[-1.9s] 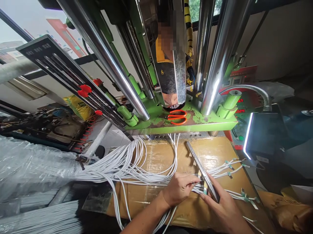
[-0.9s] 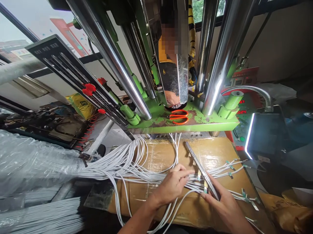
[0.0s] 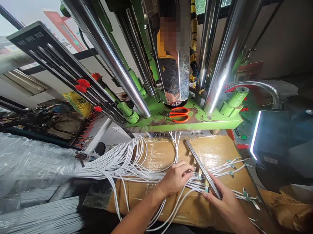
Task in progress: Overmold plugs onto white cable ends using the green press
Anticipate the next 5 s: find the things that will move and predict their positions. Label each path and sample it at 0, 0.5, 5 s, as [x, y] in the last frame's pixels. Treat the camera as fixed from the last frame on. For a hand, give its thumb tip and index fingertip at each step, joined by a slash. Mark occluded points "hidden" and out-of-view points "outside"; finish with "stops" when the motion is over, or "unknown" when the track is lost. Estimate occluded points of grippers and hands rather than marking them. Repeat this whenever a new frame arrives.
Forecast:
metal jig bar with prongs: [202, 169] [203, 168] [208, 171]
bunch of white cables: [176, 151] [176, 151] [169, 159]
bunch of white cables: [175, 203] [176, 200] [186, 189]
left hand: [190, 172]/[194, 174] [190, 169]/[197, 168] [174, 151]/[179, 156]
right hand: [204, 190]/[205, 171] [205, 189]/[203, 172] [217, 154]/[216, 162]

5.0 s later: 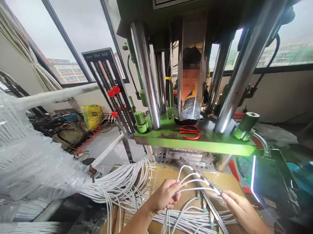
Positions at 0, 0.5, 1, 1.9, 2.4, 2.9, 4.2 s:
metal jig bar with prongs: [214, 212] [214, 212] [214, 212] [214, 212] [209, 203] [217, 212] hidden
metal jig bar with prongs: [207, 181] [222, 204] [216, 194] [213, 188] stops
bunch of white cables: [175, 190] [183, 208] [180, 225] [185, 211] [168, 204] [148, 174] hidden
bunch of white cables: [185, 213] [185, 213] [185, 213] [185, 213] [185, 213] [185, 213] [176, 176]
left hand: [182, 181]/[185, 188] [195, 199]/[199, 206] [180, 233]/[192, 232] [189, 205]/[194, 217] [167, 201]/[173, 207] [141, 155]/[136, 150] [179, 149]/[176, 150]
right hand: [223, 192]/[222, 203] [241, 221]/[239, 231] [237, 221]/[232, 211] [219, 195]/[211, 201] [219, 205]/[213, 196] outside/[224, 228] [194, 145]/[194, 142]

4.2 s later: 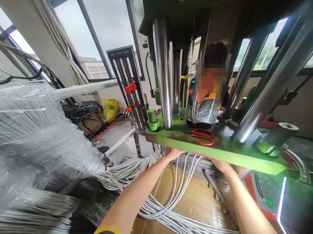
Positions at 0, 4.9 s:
left hand: [189, 152]/[185, 153] [191, 228]/[192, 224]

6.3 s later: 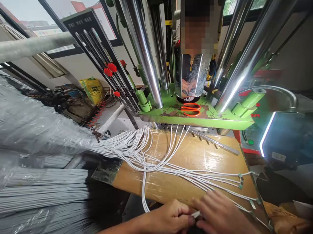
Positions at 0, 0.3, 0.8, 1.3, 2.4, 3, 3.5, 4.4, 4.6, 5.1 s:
metal jig bar with prongs: [214, 142] [214, 142] [207, 149] [200, 155] [205, 161] [202, 163] stops
bunch of white cables: [179, 219] [184, 207] [180, 188] [178, 192] [182, 186] [180, 191] [174, 194] [172, 197] [171, 196] [174, 188]
left hand: [197, 220]/[195, 233] [198, 202]/[199, 212] [195, 189]/[193, 188] [191, 188]/[200, 187] [189, 168]/[190, 166] [198, 168]/[196, 169] [192, 174]/[198, 174] [194, 177]/[202, 174] [194, 175]/[203, 173] [185, 160]/[186, 161]
right hand: [204, 208]/[199, 202] [205, 184]/[195, 172] unknown

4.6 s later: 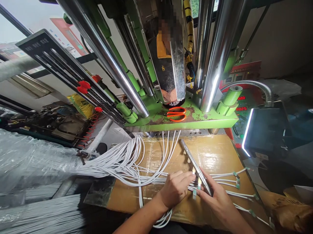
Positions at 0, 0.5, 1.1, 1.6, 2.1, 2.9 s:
bunch of white cables: [167, 213] [169, 202] [170, 203] [170, 201] [171, 201] [173, 198]
left hand: [189, 183]/[197, 179] [178, 169]/[179, 169] [187, 172]/[191, 170] [186, 170]/[190, 172] [190, 167]/[191, 162] [187, 163]/[192, 161]

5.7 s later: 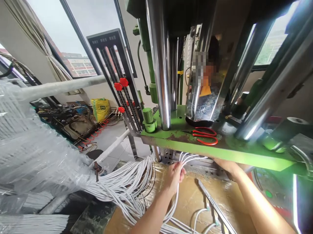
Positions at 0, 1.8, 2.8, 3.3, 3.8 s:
metal jig bar with prongs: [216, 207] [227, 221] hidden hidden hidden
bunch of white cables: [202, 222] outside [190, 180] stops
left hand: [183, 162]/[186, 166] [199, 212]/[194, 183] unknown

